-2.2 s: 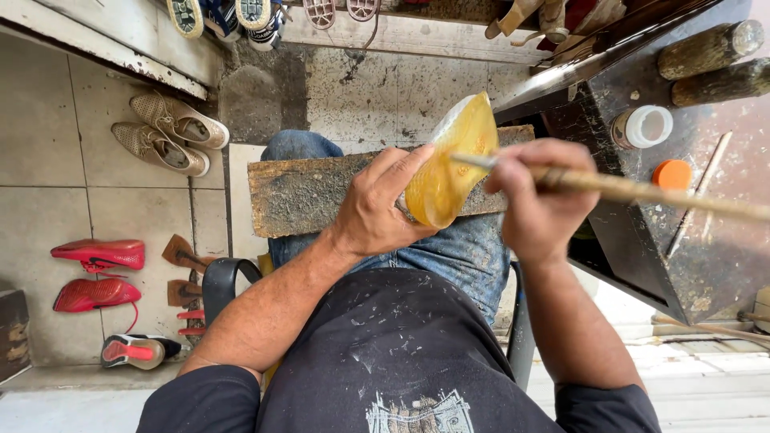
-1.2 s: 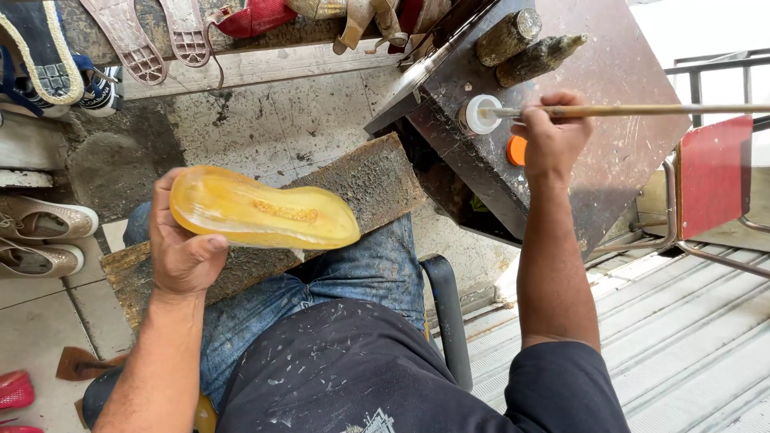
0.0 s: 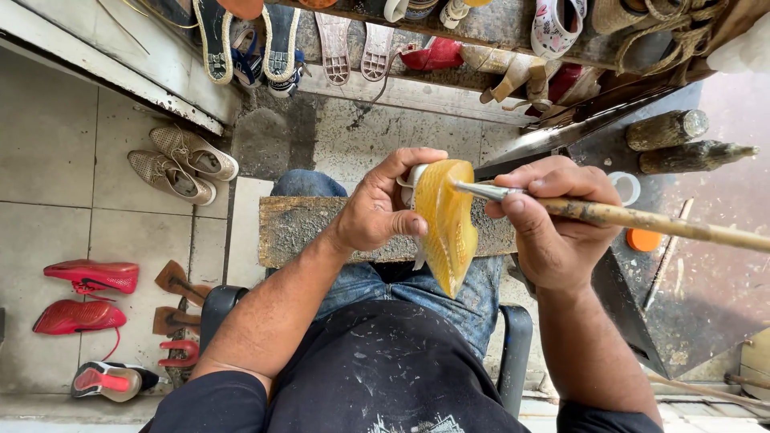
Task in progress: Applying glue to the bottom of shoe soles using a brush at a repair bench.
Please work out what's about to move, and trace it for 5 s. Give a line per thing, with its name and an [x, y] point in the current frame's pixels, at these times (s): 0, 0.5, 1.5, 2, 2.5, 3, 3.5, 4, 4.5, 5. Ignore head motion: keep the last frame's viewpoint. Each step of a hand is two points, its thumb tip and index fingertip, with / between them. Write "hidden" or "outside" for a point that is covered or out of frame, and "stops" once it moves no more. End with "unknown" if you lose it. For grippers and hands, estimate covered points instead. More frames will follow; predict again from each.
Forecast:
white shoe with yellow sole: [445, 223] [423, 233] [390, 239] [398, 241] [400, 250] [389, 243] [396, 236] [385, 233] [384, 251] [403, 236]
long wooden-handled brush: [620, 216] [621, 239] [619, 168] [592, 226] [590, 189] [604, 163] [573, 297] [596, 196] [592, 168] [586, 214]
left hand: [423, 228]/[440, 160] [404, 148]/[446, 133] [393, 153]/[422, 150] [404, 150]/[431, 149] [413, 159]/[439, 156] [395, 156]/[425, 152] [396, 143]/[425, 142] [381, 153]/[410, 152] [388, 164]/[427, 162] [401, 149]/[431, 145]
right hand: [511, 197]/[538, 190] [487, 225]/[499, 226] [497, 157]/[530, 154] [450, 211]/[470, 227] [480, 158]/[509, 163] [490, 164]/[517, 168] [429, 202]/[439, 227] [493, 173]/[515, 176] [494, 160]/[520, 158] [453, 195]/[471, 210]

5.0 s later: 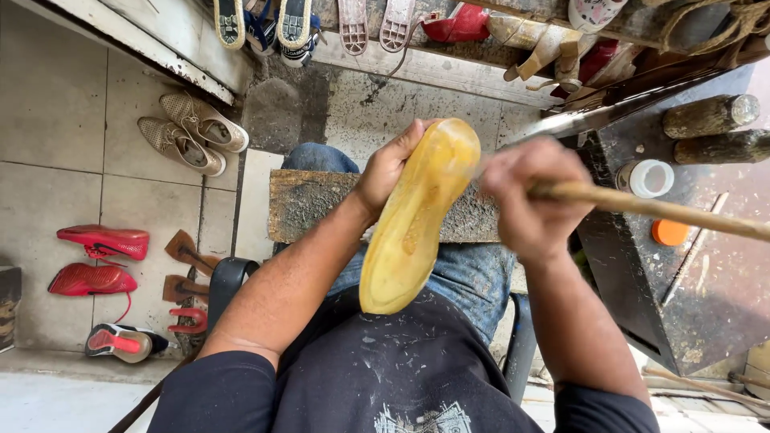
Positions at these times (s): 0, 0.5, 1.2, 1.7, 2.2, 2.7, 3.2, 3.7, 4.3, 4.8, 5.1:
white shoe with yellow sole: [417, 216] [417, 220] [409, 210] [446, 207] [459, 210] [458, 197] [453, 198] [448, 203] [445, 210] [438, 199] [436, 194]
long wooden-handled brush: [626, 202] outside outside [655, 256] [615, 253] [585, 247] [603, 304] [629, 233] [669, 139] [621, 279] [584, 323]
left hand: [422, 123]/[453, 120] [399, 164]/[426, 165] [401, 175]/[432, 173] [431, 178]/[459, 161] [438, 179]/[463, 151] [440, 171]/[460, 139] [430, 173]/[453, 140] [426, 182]/[455, 143] [422, 191]/[456, 153] [416, 174]/[448, 142] [412, 173]/[440, 144]
right hand: [477, 175]/[496, 192] [712, 174]/[721, 175] [712, 196]/[734, 199] [636, 236]/[622, 225] [501, 201]/[522, 204] [473, 217]/[495, 217] [479, 213]/[494, 232] [499, 187]/[520, 195] [569, 124]/[603, 120] [493, 202]/[496, 222] [472, 225]/[480, 248]

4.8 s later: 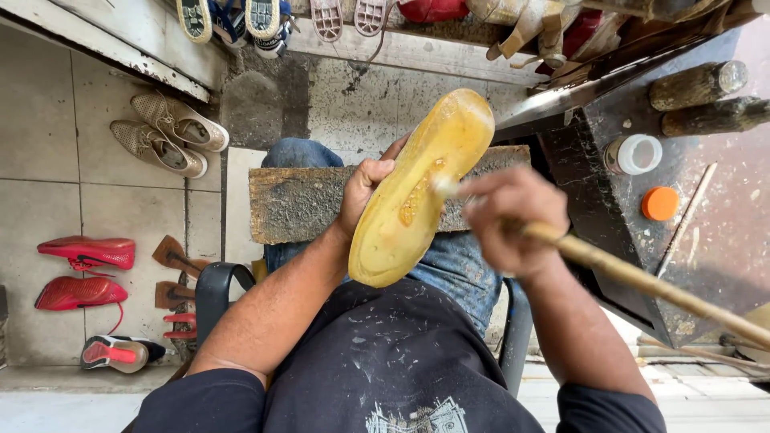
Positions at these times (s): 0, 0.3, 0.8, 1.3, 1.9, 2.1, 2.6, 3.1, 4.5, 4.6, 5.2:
white shoe with yellow sole: [419, 189] [418, 184] [401, 203] [398, 202] [428, 191] [444, 187] [453, 182] [455, 183] [438, 164] [436, 161] [452, 164]
long wooden-handled brush: [608, 265] [571, 313] outside [766, 208] [726, 239] [618, 234] [606, 209] [614, 166] [575, 272] [579, 319] [601, 185]
left hand: [394, 165]/[426, 129] [390, 164]/[418, 130] [389, 161]/[436, 181] [366, 166]/[409, 181] [397, 167]/[421, 152] [416, 160]/[443, 145] [425, 155]/[450, 133] [432, 159]/[453, 130] [418, 120]/[428, 107] [416, 115]/[425, 104] [427, 133]/[439, 110]
right hand: [474, 191]/[477, 212] [453, 216]/[463, 239] [666, 121]/[682, 116] [662, 162]/[672, 155] [701, 187]/[688, 192] [569, 231]/[560, 213] [493, 176]/[514, 175] [524, 146]/[548, 148] [453, 248]/[472, 260] [451, 248]/[465, 271] [481, 160]/[508, 164]

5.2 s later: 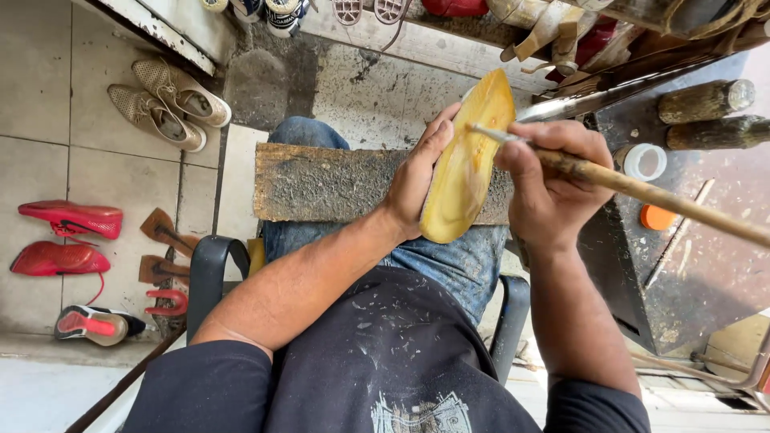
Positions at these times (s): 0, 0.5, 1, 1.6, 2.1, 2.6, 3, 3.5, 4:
white shoe with yellow sole: [467, 158] [475, 158] [465, 149] [433, 199] [435, 196] [465, 173] [466, 166] [460, 147] [464, 154]
long wooden-handled brush: [623, 183] [628, 257] [618, 273] outside outside [595, 223] [606, 193] [593, 216] [592, 253]
left hand: [447, 124]/[458, 104] [441, 140]/[464, 104] [422, 128]/[449, 99] [414, 165]/[439, 159] [419, 160]/[442, 157] [448, 131]/[471, 125] [438, 134]/[464, 121] [426, 125]/[452, 107] [426, 131]/[453, 112]
right hand: [505, 151]/[531, 157] [506, 169]/[522, 184] [491, 193]/[504, 208] [670, 175]/[679, 165] [702, 181]/[715, 189] [492, 208]/[513, 202] [497, 176]/[520, 178] [480, 210]/[498, 208] [479, 202]/[501, 209]

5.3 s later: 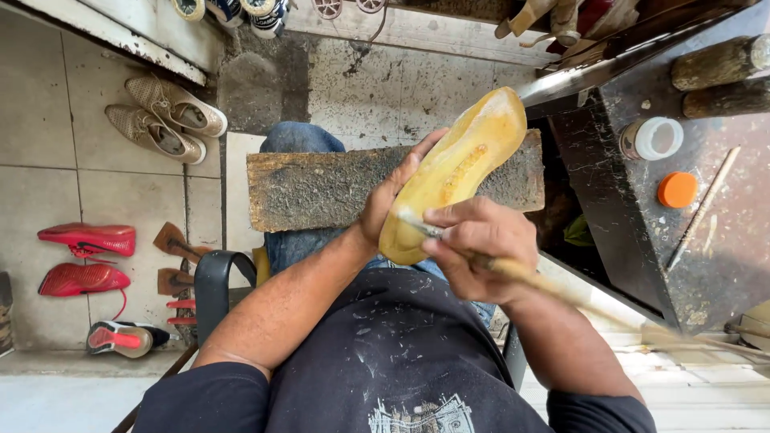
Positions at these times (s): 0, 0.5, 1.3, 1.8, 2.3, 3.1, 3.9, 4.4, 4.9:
white shoe with yellow sole: [454, 174] [440, 183] [431, 158] [427, 151] [398, 237] [515, 147] [564, 169] [599, 165] outside
white shoe with yellow sole: hidden hidden hidden hidden outside outside outside outside [409, 84]
long wooden-handled brush: [571, 296] [634, 137] [603, 243] [568, 297] [565, 179] [696, 208] [647, 260] [677, 277] outside
left hand: [417, 155]/[446, 126] [398, 158]/[440, 136] [390, 131]/[418, 110] [395, 127]/[417, 110] [383, 179]/[429, 212] [483, 123]/[502, 160] outside outside [358, 152]/[349, 144]
right hand: [434, 217]/[457, 227] [537, 99]/[557, 106] [471, 170]/[489, 181] [437, 257]/[449, 277] [467, 280]/[471, 214] [537, 243]/[561, 173] [559, 249]/[608, 204] [579, 247]/[646, 218] [569, 77]/[661, 54]

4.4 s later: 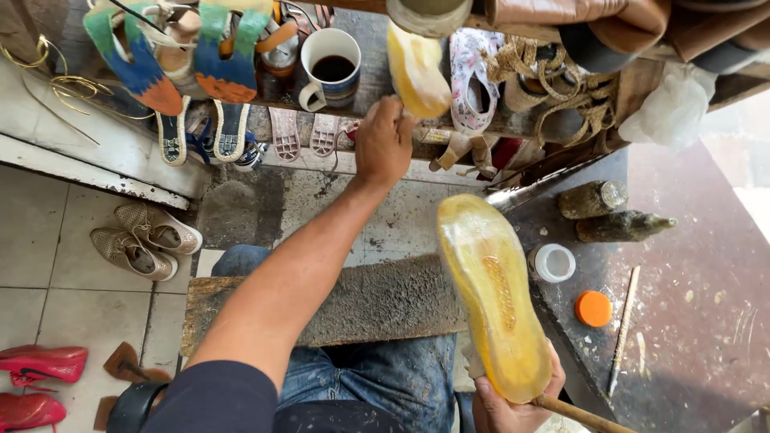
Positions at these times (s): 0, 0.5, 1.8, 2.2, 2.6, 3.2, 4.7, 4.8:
white shoe with yellow sole: [491, 298] [465, 168] [443, 78] stops
white shoe with yellow sole: [419, 70] [273, 254] [197, 301] [319, 328] [311, 423] [188, 343] hidden hidden
long wooden-handled brush: [580, 416] [614, 282] [463, 186] [413, 235] [395, 292] [358, 330] [332, 368] [332, 368]
left hand: [404, 117]/[399, 118] [243, 305]/[234, 298] [181, 356]/[179, 352] [272, 416]/[268, 411] [264, 419]/[312, 355] [126, 388]/[168, 304] unknown
right hand: [484, 382]/[548, 348] [440, 229]/[509, 211] [367, 215]/[369, 219] [361, 339]/[346, 311] [355, 419]/[340, 374] [408, 377]/[406, 362] [324, 79]/[318, 98] [320, 78]/[314, 98]

